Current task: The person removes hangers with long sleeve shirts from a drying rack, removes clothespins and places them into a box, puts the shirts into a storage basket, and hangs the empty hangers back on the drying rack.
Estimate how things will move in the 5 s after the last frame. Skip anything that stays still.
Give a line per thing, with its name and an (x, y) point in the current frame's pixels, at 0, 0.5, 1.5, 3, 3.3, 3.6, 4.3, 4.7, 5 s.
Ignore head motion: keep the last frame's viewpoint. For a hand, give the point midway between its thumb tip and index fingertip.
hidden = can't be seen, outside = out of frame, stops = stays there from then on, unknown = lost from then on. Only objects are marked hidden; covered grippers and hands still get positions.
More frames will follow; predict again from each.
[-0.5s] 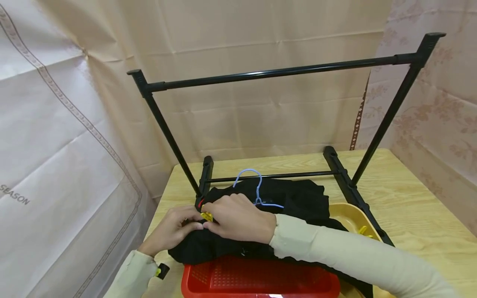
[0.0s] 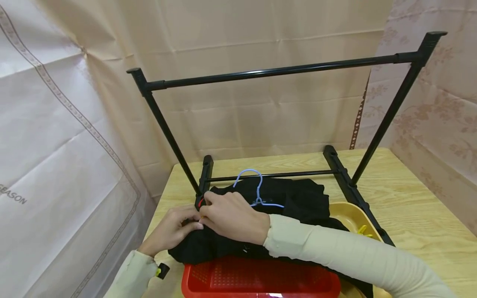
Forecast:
yellow clothespin: (205, 215) (203, 214) (202, 217) (214, 205) (221, 205) (227, 205) (241, 204) (249, 203) (255, 205)
black long sleeve shirt: (261, 249) (261, 249) (260, 250) (267, 245) (268, 245) (269, 245) (272, 241) (274, 238) (275, 237)
light blue hanger: (259, 200) (259, 201) (258, 201) (255, 185) (255, 184) (255, 185) (255, 184) (254, 186) (253, 196)
right hand: (204, 220) (201, 217) (205, 216) (210, 209) (217, 208) (223, 209) (238, 208) (245, 207) (252, 208)

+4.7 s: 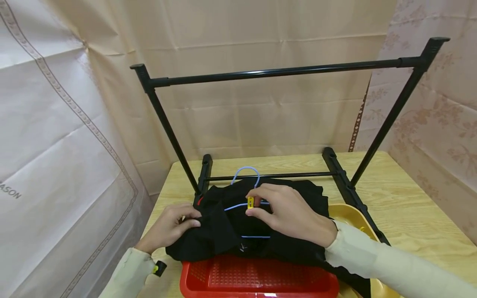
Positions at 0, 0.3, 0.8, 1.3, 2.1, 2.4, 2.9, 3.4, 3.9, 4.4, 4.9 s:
yellow clothespin: (250, 203) (257, 205) (264, 203) (272, 202) (286, 195) (295, 195) (305, 195) (322, 195) (334, 201) (344, 211) (348, 219)
black long sleeve shirt: (274, 238) (275, 237) (275, 232) stops
light blue hanger: (256, 186) (254, 196) (255, 199) stops
right hand: (248, 207) (253, 207) (262, 205) (270, 202) (286, 195) (294, 193) (307, 192) (324, 192) (336, 197) (344, 206) (345, 217)

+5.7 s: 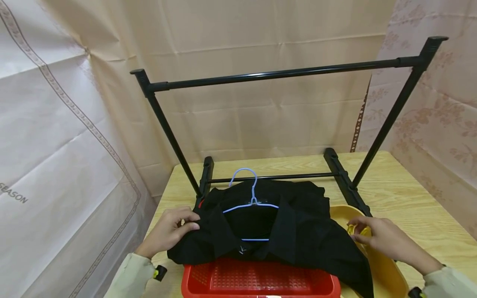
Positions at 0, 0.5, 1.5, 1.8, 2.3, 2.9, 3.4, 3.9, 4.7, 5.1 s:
yellow clothespin: (351, 230) (352, 234) (354, 236) (357, 242) (357, 242) hidden hidden hidden hidden hidden
light blue hanger: (254, 201) (254, 201) (254, 201) (254, 201) (254, 201) (253, 202) (253, 202) (251, 201) (245, 193) (240, 194)
left hand: (200, 226) (201, 225) (201, 225) (201, 225) (201, 225) (200, 226) (200, 226) (200, 225) (209, 212) (220, 206)
right hand: (351, 231) (353, 237) (355, 238) (355, 235) (352, 228) (334, 220) (329, 228) (327, 231) (325, 226) (319, 226)

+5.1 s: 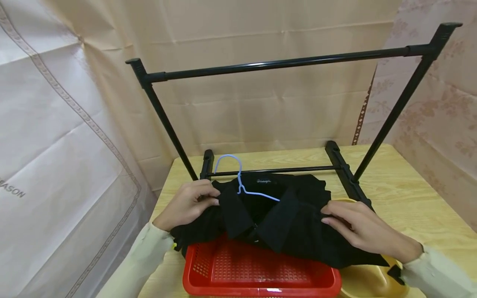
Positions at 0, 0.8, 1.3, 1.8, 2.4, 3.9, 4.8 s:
light blue hanger: (241, 189) (239, 185) (239, 183) (234, 185) (222, 182) (220, 184) (219, 185)
left hand: (221, 201) (231, 195) (232, 193) (228, 194) (216, 192) (215, 193) (212, 194)
right hand: (322, 222) (319, 219) (317, 220) (318, 220) (328, 218) (319, 212) (320, 207)

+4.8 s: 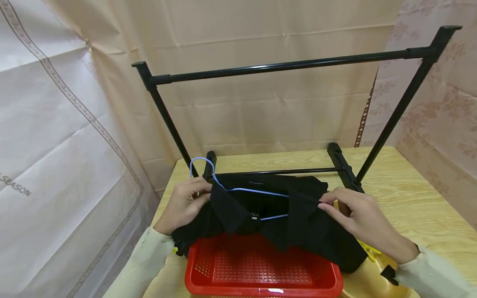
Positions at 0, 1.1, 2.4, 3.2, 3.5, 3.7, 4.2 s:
light blue hanger: (221, 185) (220, 183) (220, 183) (219, 183) (220, 180) (216, 179) (215, 177)
right hand: (322, 208) (316, 208) (317, 211) (317, 205) (308, 208) (311, 200) (314, 209)

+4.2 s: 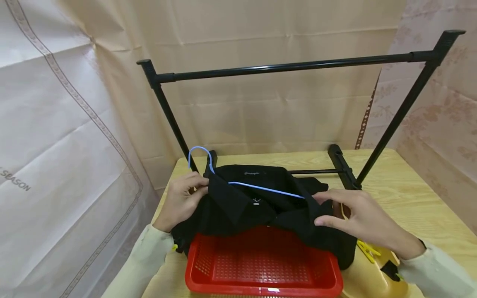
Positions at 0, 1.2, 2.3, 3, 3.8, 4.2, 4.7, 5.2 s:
black long sleeve shirt: (266, 210) (263, 211) (265, 213) (266, 215) (267, 217) stops
light blue hanger: (217, 176) (215, 175) (221, 178) (221, 180) (227, 182) (230, 184) (235, 184) (240, 187)
left hand: (212, 186) (211, 187) (216, 190) (216, 190) (221, 191) (225, 192) stops
right hand: (315, 209) (312, 219) (298, 225) (317, 198) (292, 205) (283, 207) (283, 206) (291, 203)

